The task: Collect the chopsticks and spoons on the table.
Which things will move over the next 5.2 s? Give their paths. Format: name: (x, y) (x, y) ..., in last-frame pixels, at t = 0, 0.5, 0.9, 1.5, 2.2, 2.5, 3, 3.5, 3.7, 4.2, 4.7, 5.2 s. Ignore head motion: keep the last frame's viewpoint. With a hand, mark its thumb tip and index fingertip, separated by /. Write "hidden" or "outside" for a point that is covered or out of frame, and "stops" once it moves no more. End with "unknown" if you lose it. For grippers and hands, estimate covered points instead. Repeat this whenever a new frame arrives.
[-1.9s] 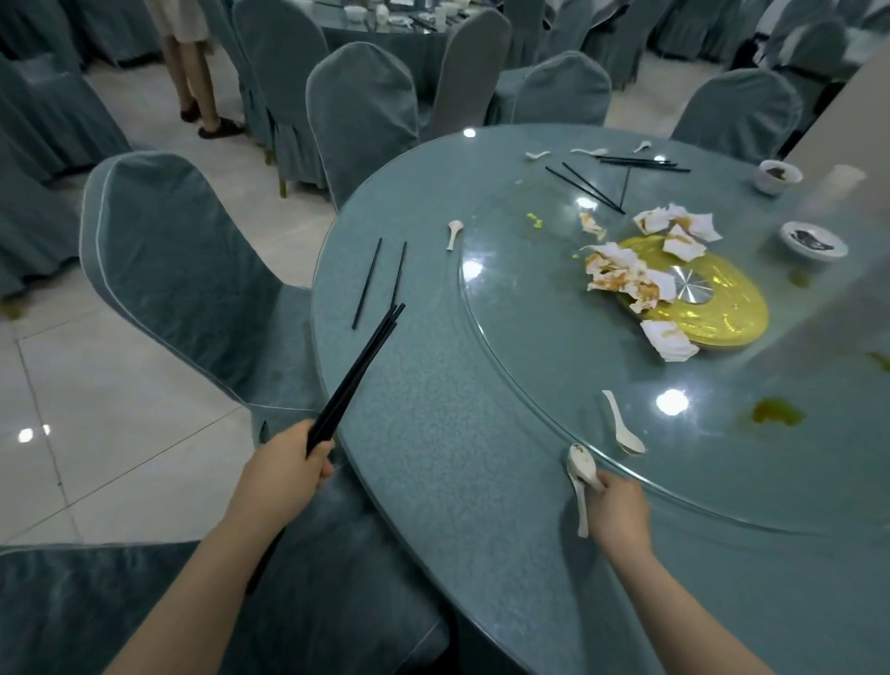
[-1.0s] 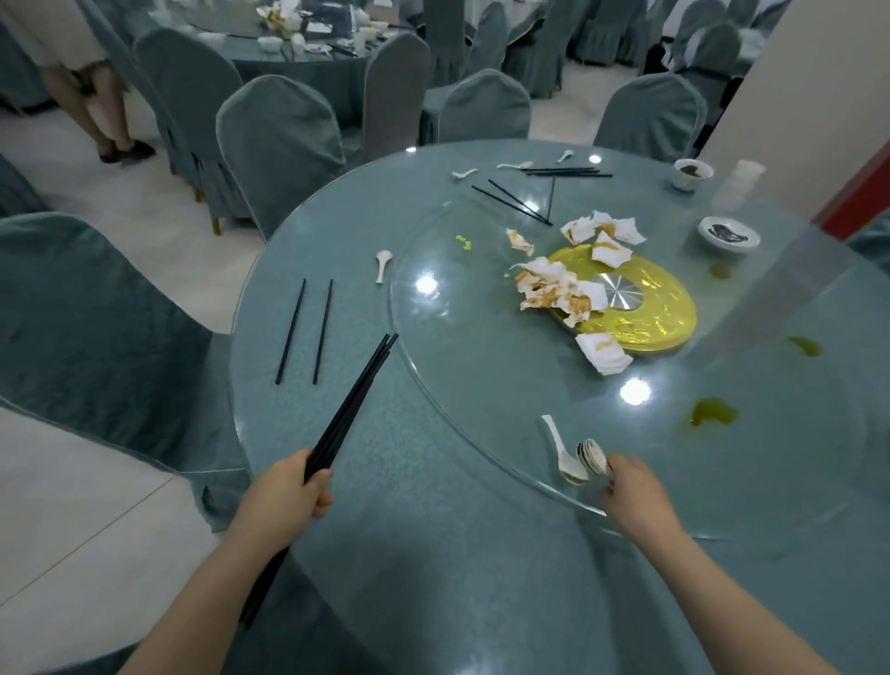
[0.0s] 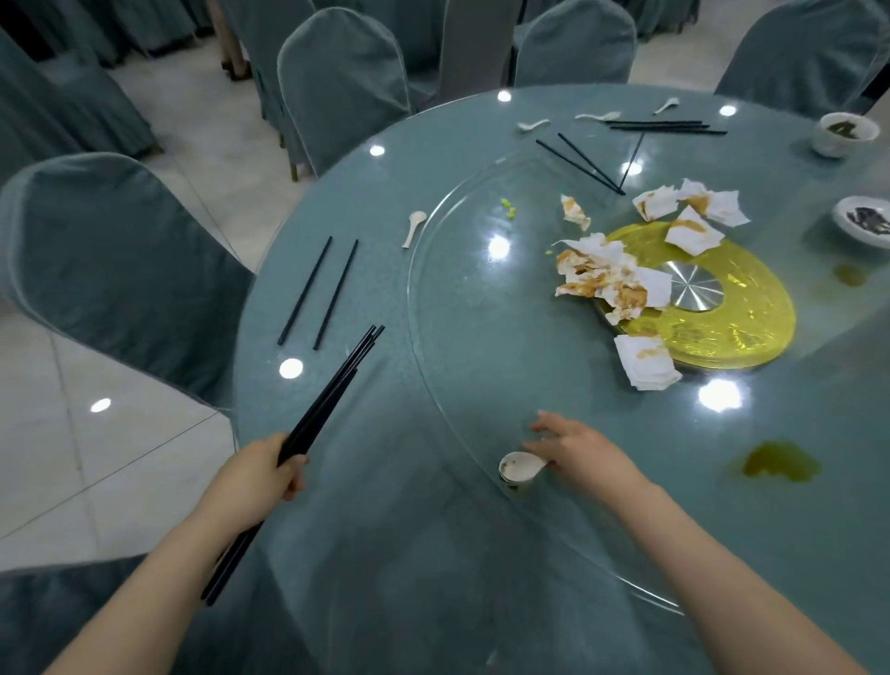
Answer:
bundle of black chopsticks: (293, 451) (216, 491) (63, 504) hidden outside outside outside outside outside (2, 113) (124, 142) (201, 173)
stack of white spoons: (528, 466) (515, 457) (439, 454) outside outside outside outside outside outside (96, 201) (245, 288) (325, 292)
black chopstick: (335, 294) (335, 294) (335, 294) (335, 294) (335, 294) (335, 294) (335, 294) (335, 294) (335, 294) (335, 294) (335, 294) (340, 270)
left hand: (299, 456)/(302, 465) (229, 492)/(236, 505) (84, 502)/(94, 512) unknown
right hand: (549, 451)/(519, 441) (528, 457)/(532, 456) (450, 456)/(456, 450) outside outside outside outside outside outside (98, 215)/(86, 205) (235, 295)/(229, 298) (305, 291)/(331, 303)

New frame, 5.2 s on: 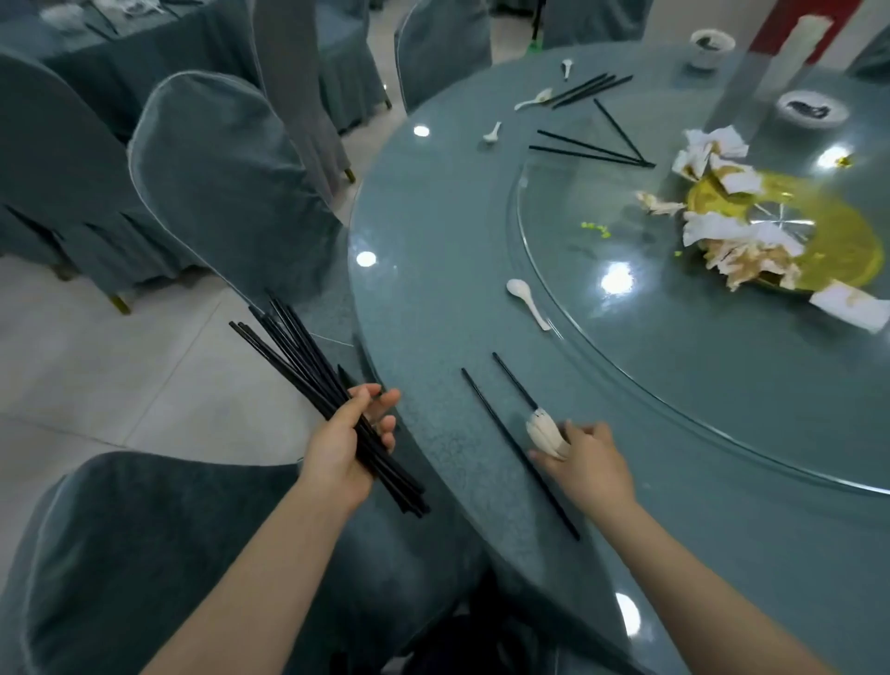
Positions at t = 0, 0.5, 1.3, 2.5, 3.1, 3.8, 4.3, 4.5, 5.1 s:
bundle of black chopsticks: (341, 409) (315, 441) (274, 461) (326, 379) (334, 390) (307, 399) (206, 417) (56, 502) outside
stack of white spoons: (549, 436) (533, 448) (343, 442) (503, 293) (485, 304) (490, 338) (446, 341) (366, 377) outside
white ceramic spoon: (527, 301) (527, 301) (527, 301) hidden (484, 329) hidden hidden hidden hidden
black chopstick: (520, 454) (495, 426) (301, 456) hidden hidden hidden hidden hidden hidden
black chopstick: (528, 399) (500, 420) (317, 441) hidden hidden hidden hidden hidden hidden
left hand: (371, 391)/(380, 391) (346, 424)/(359, 424) (302, 439)/(323, 444) (347, 368)/(358, 366) (350, 374)/(360, 371) (326, 381)/(336, 378) (230, 393)/(242, 388) (92, 458)/(110, 456) outside
right hand: (533, 452)/(559, 442) (539, 467)/(546, 461) (327, 478)/(338, 491) (523, 303)/(514, 287) (486, 322)/(490, 319) (504, 334)/(492, 331) (458, 345)/(461, 347) (381, 383)/(382, 378) outside

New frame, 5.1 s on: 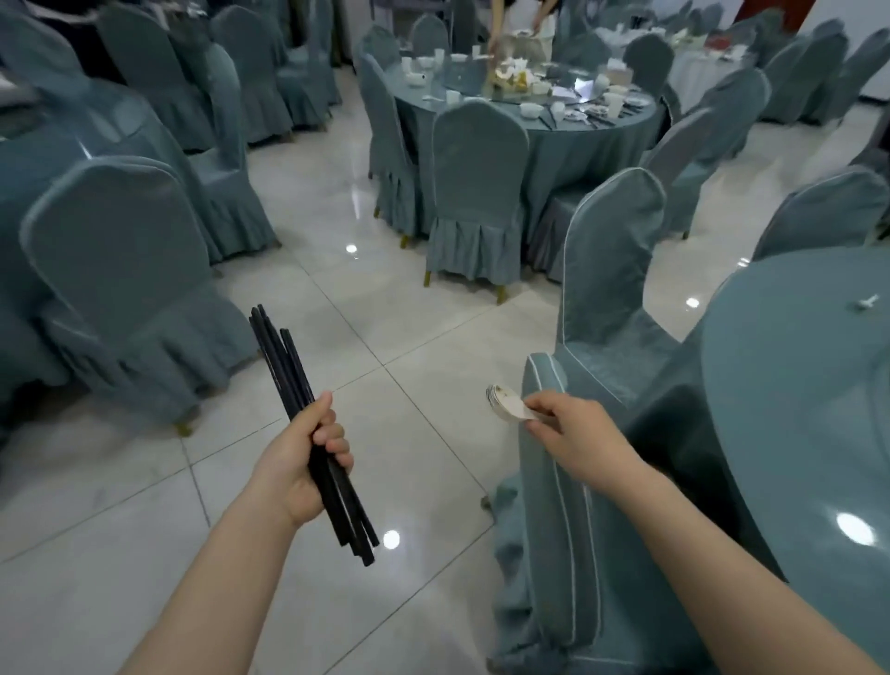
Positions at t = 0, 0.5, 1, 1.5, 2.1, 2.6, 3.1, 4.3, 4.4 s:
bundle of black chopsticks: (313, 434) (248, 382) (346, 233) (450, 172) (590, 112) (661, 95) (738, 99) outside outside
stack of white spoons: (512, 405) (436, 362) (433, 253) (509, 181) (651, 105) (717, 113) (793, 141) (857, 273) (861, 291)
left hand: (331, 389)/(318, 422) (270, 355)/(263, 376) (364, 232)/(361, 240) (453, 175)/(446, 175) (596, 117)/(587, 116) (666, 97)/(660, 99) (739, 102)/(733, 104) outside outside
right hand: (525, 421)/(518, 408) (445, 371)/(443, 362) (457, 255)/(441, 244) (514, 186)/(511, 183) (642, 121)/(641, 107) (706, 126)/(707, 115) (777, 151)/(779, 146) (827, 270)/(830, 273) (835, 285)/(833, 291)

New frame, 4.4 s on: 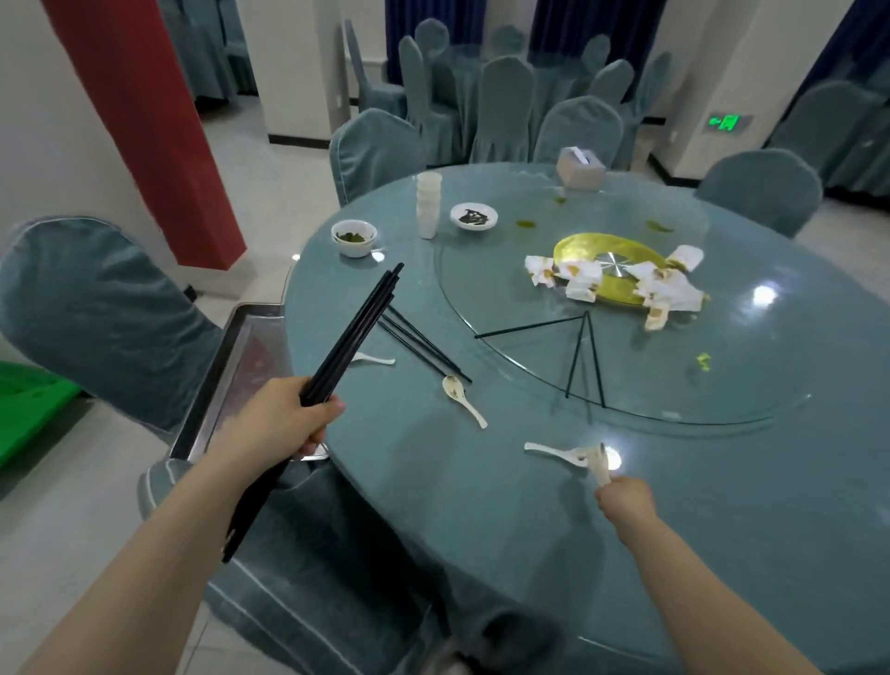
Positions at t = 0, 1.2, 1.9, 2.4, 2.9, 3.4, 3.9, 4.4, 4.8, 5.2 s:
bundle of black chopsticks: (314, 398) (342, 400) (288, 395) (288, 397) (296, 396) (289, 403) (285, 408) (285, 412) (286, 412) (295, 417)
stack of white spoons: (599, 468) (536, 425) (463, 380) (449, 389) (444, 392) (442, 396) (404, 364) (384, 362) (414, 377) (448, 389)
white ceramic spoon: (370, 358) (370, 358) (370, 358) (370, 358) (370, 358) (370, 358) (370, 358) (365, 352) (387, 380) (415, 391)
left hand: (341, 405)/(335, 414) (367, 400)/(362, 405) (315, 388)/(309, 398) (312, 391)/(307, 398) (320, 391)/(315, 397) (314, 396)/(309, 404) (309, 396)/(307, 406) (306, 401)/(310, 410) (312, 399)/(315, 404) (317, 402)/(323, 407)
right hand: (607, 501)/(599, 500) (542, 438)/(550, 439) (476, 394)/(478, 401) (461, 398)/(462, 399) (457, 396)/(447, 391) (451, 405)/(449, 399) (418, 374)/(415, 369) (393, 367)/(397, 366) (418, 385)/(420, 382) (447, 403)/(452, 403)

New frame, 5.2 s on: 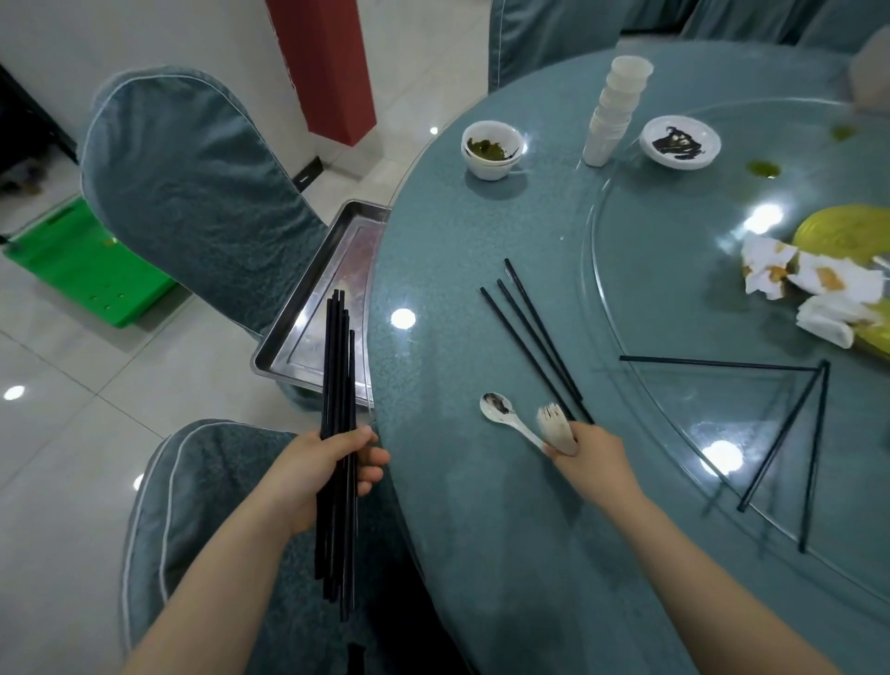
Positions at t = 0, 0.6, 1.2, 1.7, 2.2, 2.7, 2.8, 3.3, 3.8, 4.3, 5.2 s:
bundle of black chopsticks: (338, 448) (336, 465) (415, 446) (420, 445) (474, 390) (528, 357) (530, 351) (548, 334) (525, 368) (511, 383) (657, 347)
stack of white spoons: (558, 430) (507, 412) (547, 444) (547, 434) (590, 430) (699, 452) (709, 454) (740, 465) (742, 480) (803, 504) (803, 468)
black chopstick: (548, 341) (548, 341) (548, 341) (548, 341) (548, 341) (548, 341) (551, 320) hidden hidden hidden hidden
black chopstick: (527, 352) (527, 352) (527, 352) (527, 352) (527, 352) (527, 352) (527, 352) (539, 369) hidden hidden hidden
left hand: (372, 430)/(377, 442) (374, 445)/(378, 457) (451, 437)/(451, 448) (455, 440)/(455, 449) (490, 394)/(487, 398) (531, 359)/(557, 337) (534, 362)/(560, 331) (533, 368)/(563, 311) (526, 382)/(527, 364) (519, 398)/(511, 384) (672, 347)/(663, 342)
right hand: (550, 448)/(557, 453) (528, 426)/(529, 428) (583, 454)/(582, 458) (564, 454)/(575, 453) (614, 450)/(615, 452) (721, 471)/(717, 471) (731, 475)/(725, 473) (757, 488)/(752, 485) (756, 507)/(751, 503) (816, 531)/(815, 542) (833, 500)/(825, 501)

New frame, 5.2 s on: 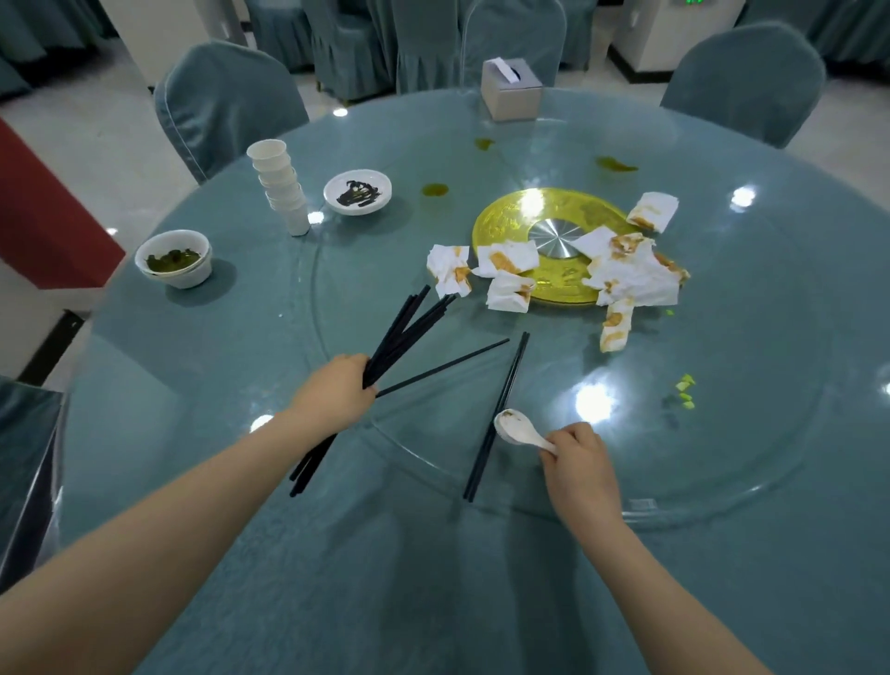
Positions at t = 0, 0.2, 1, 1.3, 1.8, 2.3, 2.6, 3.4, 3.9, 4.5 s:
bundle of black chopsticks: (362, 390) (391, 372) (460, 384) (456, 381) (423, 383) (414, 390) (413, 397) (310, 478) outside hidden
stack of white spoons: (523, 431) (570, 419) (549, 417) (519, 410) (503, 387) (530, 400) (543, 406) (472, 424) (253, 502) outside
black chopstick: (495, 416) (495, 416) (465, 419) hidden hidden hidden hidden hidden hidden hidden
black chopstick: (501, 416) (501, 416) (475, 419) hidden hidden hidden hidden hidden hidden hidden
left hand: (373, 383)/(366, 382) (397, 367)/(390, 361) (477, 372)/(458, 372) (468, 383)/(449, 373) (427, 387)/(417, 383) (430, 396)/(416, 392) (412, 399)/(412, 397) (326, 447)/(328, 460) outside unknown
right hand: (549, 449)/(549, 451) (596, 438)/(597, 437) (594, 469)/(583, 445) (566, 466)/(552, 446) (519, 405)/(525, 406) (542, 423)/(541, 426) (552, 435)/(553, 437) (483, 456)/(478, 455) (269, 545)/(265, 545) outside

